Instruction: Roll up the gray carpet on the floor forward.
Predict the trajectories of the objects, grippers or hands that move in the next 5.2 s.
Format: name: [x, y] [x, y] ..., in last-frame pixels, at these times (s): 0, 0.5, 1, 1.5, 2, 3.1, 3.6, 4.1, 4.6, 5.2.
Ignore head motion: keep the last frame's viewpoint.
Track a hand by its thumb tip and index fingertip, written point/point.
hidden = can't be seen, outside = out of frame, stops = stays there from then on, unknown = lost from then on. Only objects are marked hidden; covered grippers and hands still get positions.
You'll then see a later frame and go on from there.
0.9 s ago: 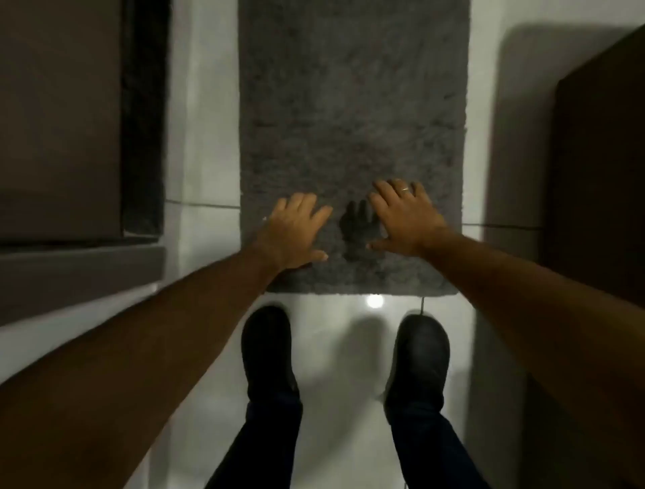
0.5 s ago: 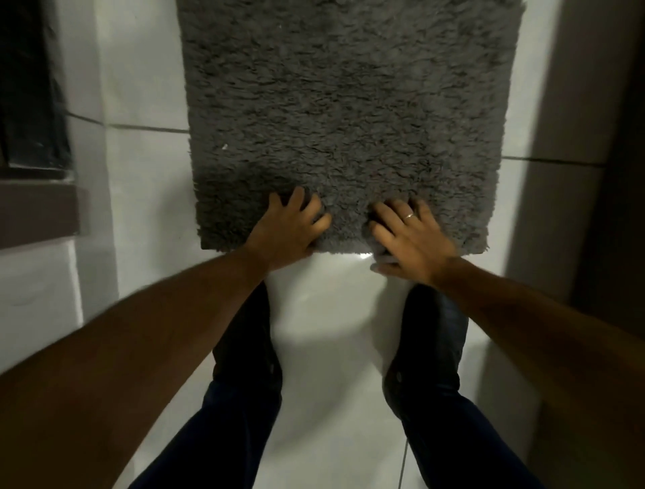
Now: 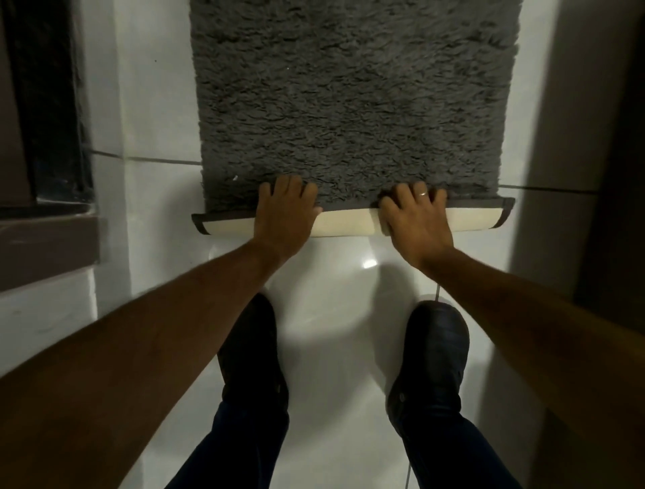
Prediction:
gray shaggy carpet with cream backing: [353, 116] [352, 106] [355, 89] [356, 80] [349, 90] [352, 114] [356, 96] [353, 148] [352, 167] [358, 189]
left hand: [315, 209]/[302, 200] [296, 226]/[310, 206] [305, 195]/[298, 175] [298, 212]/[296, 159] [297, 248]/[289, 213] [295, 254]/[289, 224] [299, 258]/[273, 180] [290, 251]/[283, 214] [292, 280]/[275, 217] [276, 254]/[280, 200]
right hand: [398, 227]/[392, 207] [387, 223]/[387, 206] [394, 199]/[397, 187] [406, 199]/[427, 155] [412, 233]/[411, 213] [393, 257]/[404, 215] [381, 198]/[418, 137] [413, 245]/[418, 188] [407, 206]/[427, 179] [393, 226]/[408, 172]

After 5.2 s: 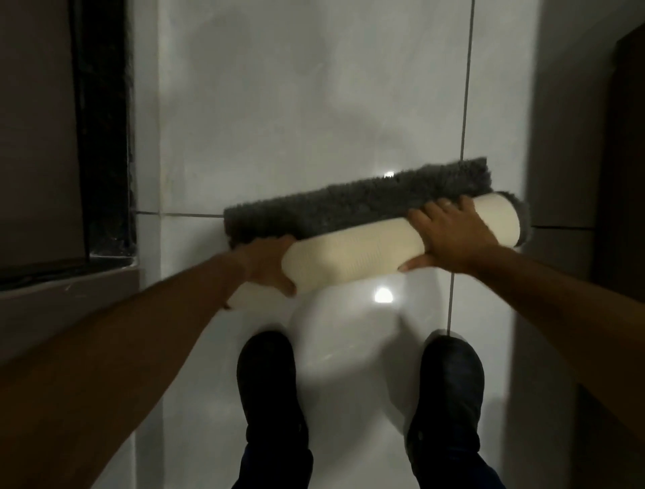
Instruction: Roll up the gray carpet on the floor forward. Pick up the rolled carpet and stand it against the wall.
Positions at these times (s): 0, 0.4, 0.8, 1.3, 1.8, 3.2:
gray shaggy carpet with cream backing: [368, 237] [362, 242] [365, 248] [381, 89] hidden outside
left hand: [296, 297]/[297, 247] [297, 281]/[294, 206] [300, 287]/[287, 246] outside unknown
right hand: [401, 269]/[412, 219] [394, 255]/[391, 203] [381, 263]/[362, 186] [376, 112]/[389, 59] unknown

